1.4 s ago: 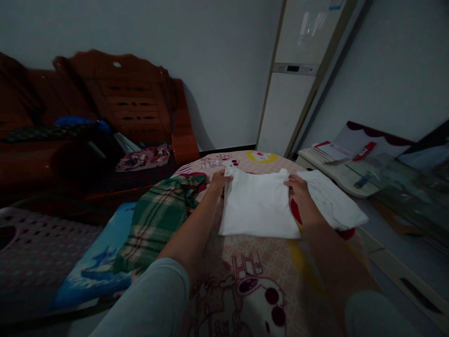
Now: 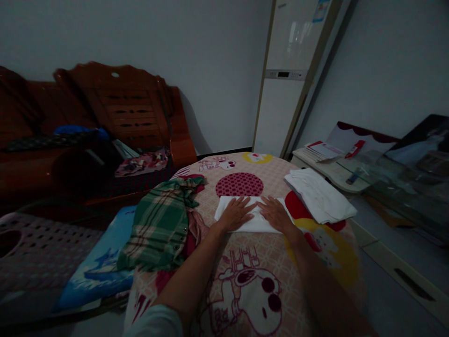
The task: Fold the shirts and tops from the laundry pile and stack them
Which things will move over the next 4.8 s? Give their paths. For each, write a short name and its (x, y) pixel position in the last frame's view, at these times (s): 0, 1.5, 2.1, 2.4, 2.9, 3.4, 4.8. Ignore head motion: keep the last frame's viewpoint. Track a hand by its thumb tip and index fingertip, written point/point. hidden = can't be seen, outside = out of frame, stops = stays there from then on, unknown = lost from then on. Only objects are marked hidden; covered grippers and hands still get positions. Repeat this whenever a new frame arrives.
left hand: (251, 215)/(255, 204) (233, 195)/(234, 192) (236, 205)/(242, 199) (235, 205)/(241, 199) (235, 205)/(241, 199) (236, 203)/(236, 188) (237, 204)/(238, 197)
right hand: (262, 210)/(256, 202) (261, 210)/(257, 201) (261, 210)/(257, 201) (261, 210)/(257, 201) (261, 211)/(258, 202) (262, 209)/(264, 192) (261, 210)/(260, 199)

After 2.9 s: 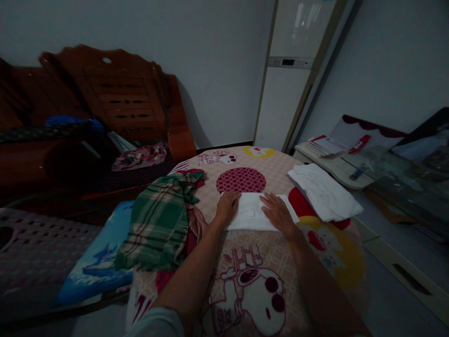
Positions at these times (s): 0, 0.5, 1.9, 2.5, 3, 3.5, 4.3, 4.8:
left hand: (236, 201)/(243, 195) (237, 199)/(238, 184) (238, 200)/(240, 193) (238, 200)/(238, 192) (238, 200)/(239, 192) (238, 200)/(238, 191) (231, 197)/(231, 185) (215, 191)/(214, 184)
right hand: (263, 208)/(260, 198) (264, 206)/(267, 189) (263, 207)/(262, 195) stops

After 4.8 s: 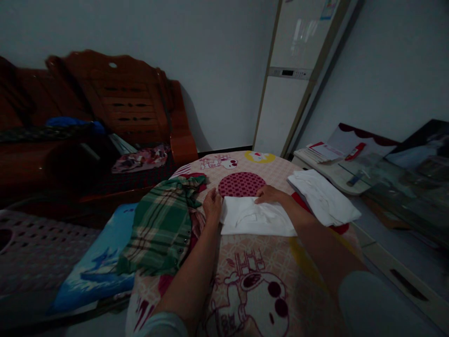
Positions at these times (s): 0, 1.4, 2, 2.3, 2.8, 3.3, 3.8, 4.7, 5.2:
white folded top: hidden (322, 194) (330, 195) (330, 200) stops
green plaid top: (162, 225) (162, 225) (162, 225) (162, 225) (162, 225) (162, 225) (162, 225) (162, 229) (199, 236)
left hand: (217, 195)/(216, 188) (220, 199)/(219, 189) (223, 200)/(224, 193) (231, 210)/(235, 203) (237, 250)/(240, 243) (233, 255)/(236, 245) (232, 256)/(237, 249) (198, 238)/(203, 235) (232, 242)/(237, 233)

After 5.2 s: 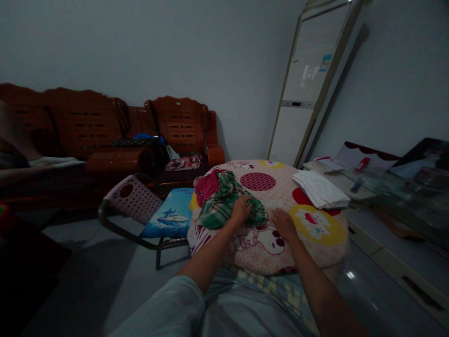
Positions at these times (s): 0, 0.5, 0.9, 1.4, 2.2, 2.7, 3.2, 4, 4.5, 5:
green plaid top: (228, 202) (236, 203) (263, 205) (262, 205) (257, 201) (260, 203) (260, 204) (259, 203) (271, 195) (276, 200)
left hand: (249, 206)/(253, 201) (220, 195)/(220, 192) (253, 207)/(253, 197) (252, 219)/(257, 217) (265, 200)/(265, 204) (256, 194)/(256, 196) (255, 198)/(253, 204) (258, 208)/(250, 198) (243, 186)/(243, 184) (250, 162)/(250, 165)
right hand: (274, 218)/(271, 212) (261, 210)/(262, 204) (301, 200)/(298, 198) (290, 205)/(289, 205) (273, 203)/(273, 205) (281, 197)/(277, 198) (282, 196)/(278, 202) (268, 212)/(273, 211) (300, 195)/(303, 195) (323, 165)/(323, 165)

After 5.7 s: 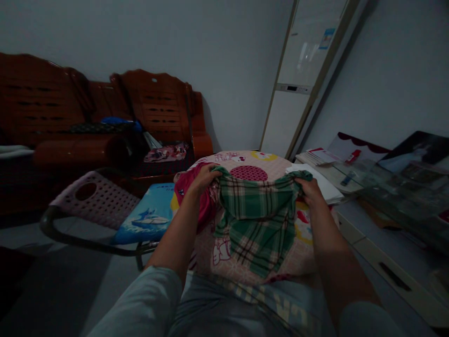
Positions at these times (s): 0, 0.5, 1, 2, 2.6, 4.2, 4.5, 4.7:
green plaid top: (258, 217) (246, 183) (246, 183) (246, 182) (251, 185) (254, 192) (255, 196) (254, 196)
left hand: (222, 174)/(222, 172) (221, 178)/(217, 167) (224, 203)/(223, 195) (220, 202)/(222, 196) (204, 194)/(206, 189) (202, 213)/(202, 215) (206, 224)/(201, 228) (210, 215)/(202, 221)
right hand: (293, 179)/(295, 177) (279, 179)/(280, 172) (275, 199)/(275, 200) (277, 198)/(279, 193) (317, 196)/(315, 192) (337, 211)/(333, 206) unknown

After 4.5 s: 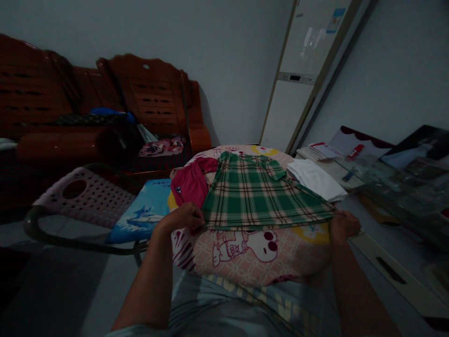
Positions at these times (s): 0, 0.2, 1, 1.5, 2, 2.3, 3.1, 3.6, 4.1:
left hand: (204, 223)/(199, 228) (209, 215)/(200, 220) (235, 229)/(238, 227) (235, 227)/(238, 226) (238, 229)/(240, 225) (241, 227)/(242, 224) (234, 214)/(234, 214) (215, 183)/(216, 175) (218, 179)/(219, 174)

